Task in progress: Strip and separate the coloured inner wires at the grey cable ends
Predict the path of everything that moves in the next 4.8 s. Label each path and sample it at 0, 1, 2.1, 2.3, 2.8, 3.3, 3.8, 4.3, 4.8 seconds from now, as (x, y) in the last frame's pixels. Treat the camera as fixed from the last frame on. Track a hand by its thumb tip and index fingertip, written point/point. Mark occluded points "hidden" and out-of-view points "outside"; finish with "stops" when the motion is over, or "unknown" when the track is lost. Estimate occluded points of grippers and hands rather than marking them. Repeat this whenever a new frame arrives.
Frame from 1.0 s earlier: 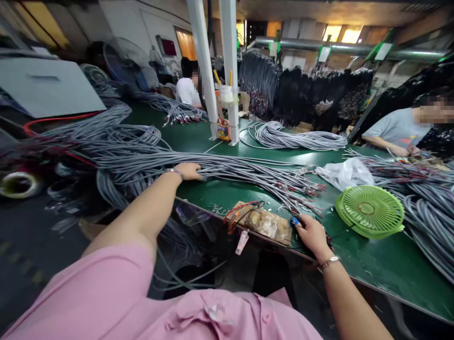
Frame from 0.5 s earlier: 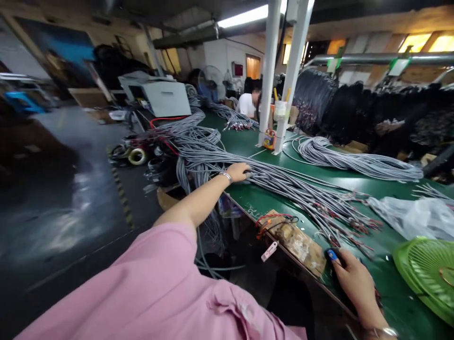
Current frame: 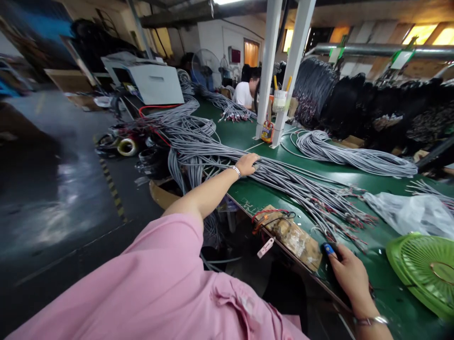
pair of grey cables with coloured wire ends: hidden (248, 167) (176, 264) (148, 302) (222, 294) (211, 283) (201, 280) (203, 281) (209, 282)
left hand: (259, 167)/(261, 160) (254, 166)/(252, 171) unknown
right hand: (330, 252)/(330, 252) (329, 250)/(329, 250) (327, 249)/(330, 247) (330, 251)/(330, 248) (235, 314)/(240, 291) (236, 292)/(246, 273) (226, 303)/(233, 270) (226, 280)/(231, 285) (240, 299)/(244, 284)

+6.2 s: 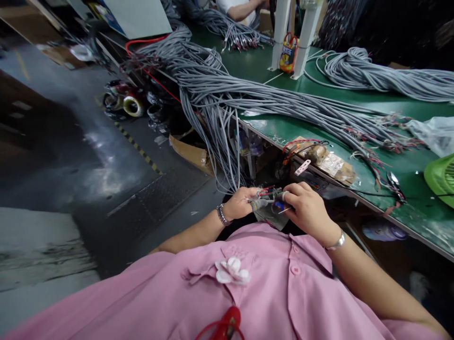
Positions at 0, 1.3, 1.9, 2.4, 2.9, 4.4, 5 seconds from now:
pair of grey cables with coloured wire ends: (261, 195) (244, 179) (242, 178) (241, 184) (240, 185) (247, 179) (248, 178)
left hand: (268, 206)/(270, 203) (247, 190)/(247, 195) (241, 188)/(239, 191) (250, 190)/(251, 191) (252, 190)/(252, 191) (247, 191)/(246, 199) (247, 188)/(244, 197)
right hand: (283, 205)/(283, 204) (251, 182)/(254, 184) (263, 188)/(262, 186) (271, 183)/(269, 174) (264, 186)/(272, 176) (256, 182)/(263, 178) (266, 188)/(264, 178)

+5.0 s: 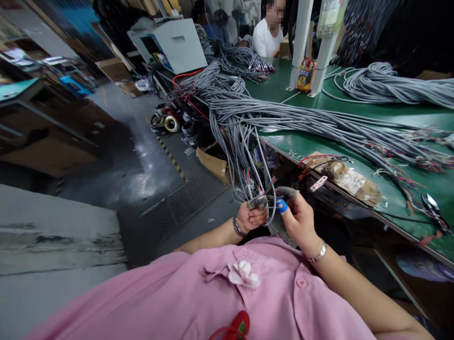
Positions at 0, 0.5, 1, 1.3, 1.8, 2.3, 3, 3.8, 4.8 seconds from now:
pair of grey cables with coloured wire ends: (262, 192) (265, 203) (291, 187) (295, 183) (296, 187) (294, 192) (288, 198) (298, 194) (285, 209)
left hand: (261, 202)/(258, 211) (267, 215)/(271, 217) (303, 195)/(304, 194) (304, 187)/(305, 189) (307, 192)/(305, 196) (304, 198)/(302, 201) (295, 205)/(296, 205) (307, 199)/(309, 200) (293, 216)/(288, 224)
right hand: (279, 204)/(278, 193) (306, 212)/(300, 210) (325, 185)/(315, 195) (330, 182)/(319, 191) (327, 177)/(320, 190) (336, 181)/(323, 194) (331, 184)/(320, 194) (326, 177)/(318, 188) (311, 215)/(308, 218)

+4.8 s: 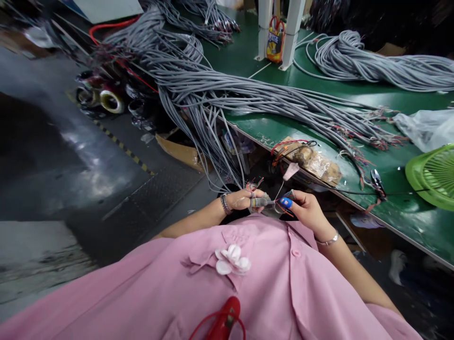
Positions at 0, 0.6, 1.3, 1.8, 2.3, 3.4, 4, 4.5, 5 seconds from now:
pair of grey cables with coloured wire ends: (259, 199) (268, 203) (265, 196) (263, 202) (268, 178) (271, 183) (266, 196) stops
left hand: (267, 206)/(264, 212) (276, 212)/(277, 207) (273, 201)/(271, 197) (267, 208)/(268, 205) (278, 186)/(277, 181) (280, 190)/(276, 188) (271, 207)/(270, 204) (268, 202)/(266, 199) (269, 200)/(268, 198)
right hand: (283, 203)/(281, 205) (309, 201)/(303, 206) (286, 194)/(288, 203) (299, 182)/(302, 195) (299, 167)/(289, 178) (302, 160)/(290, 172) (304, 170)/(290, 180) (293, 190)/(291, 207) (283, 197)/(286, 210)

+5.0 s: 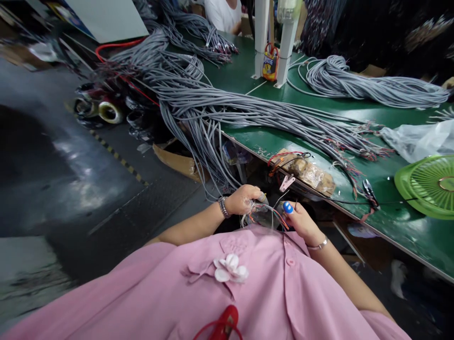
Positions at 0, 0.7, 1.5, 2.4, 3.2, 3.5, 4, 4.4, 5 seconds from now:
pair of grey cables with coloured wire ends: (260, 206) (263, 192) (266, 197) (249, 203) (258, 206) (248, 198) (245, 198) stops
left hand: (266, 212)/(265, 208) (271, 199)/(268, 196) (274, 205)/(269, 202) (260, 217)/(265, 217) (267, 214)/(267, 213) (248, 204)/(251, 208) (245, 206)/(246, 207) (241, 199)/(244, 205) (243, 200)/(245, 210)
right hand: (280, 208)/(282, 221) (296, 176)/(286, 187) (298, 180)/(286, 188) (272, 208)/(270, 206) (266, 208)/(269, 196) (258, 209)/(261, 192) (252, 196)/(256, 192) (255, 199)/(258, 191) (250, 197)/(252, 194)

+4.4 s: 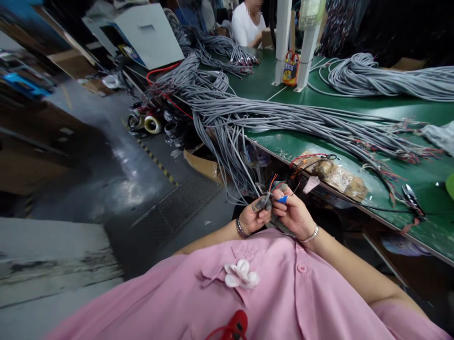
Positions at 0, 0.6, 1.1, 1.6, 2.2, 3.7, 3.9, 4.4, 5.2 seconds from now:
pair of grey cables with coloured wire ends: (267, 197) (267, 198) (261, 192) (263, 194) (272, 206) (290, 222) (288, 223) (291, 196) (292, 204)
left hand: (265, 200)/(267, 206) (267, 201)/(268, 211) (260, 195)/(258, 204) (262, 197)/(263, 206) (271, 208)/(275, 213) (291, 226)/(291, 226) (288, 226)/(292, 226) (296, 202)/(298, 199) (295, 208)/(297, 208)
right hand: (280, 199)/(283, 193) (274, 198)/(276, 195) (276, 206)/(275, 206) (278, 207)/(275, 192) (282, 209)/(281, 213) (301, 215)/(312, 222) (321, 197)/(329, 208) (318, 181)/(313, 194) (325, 182)/(312, 193)

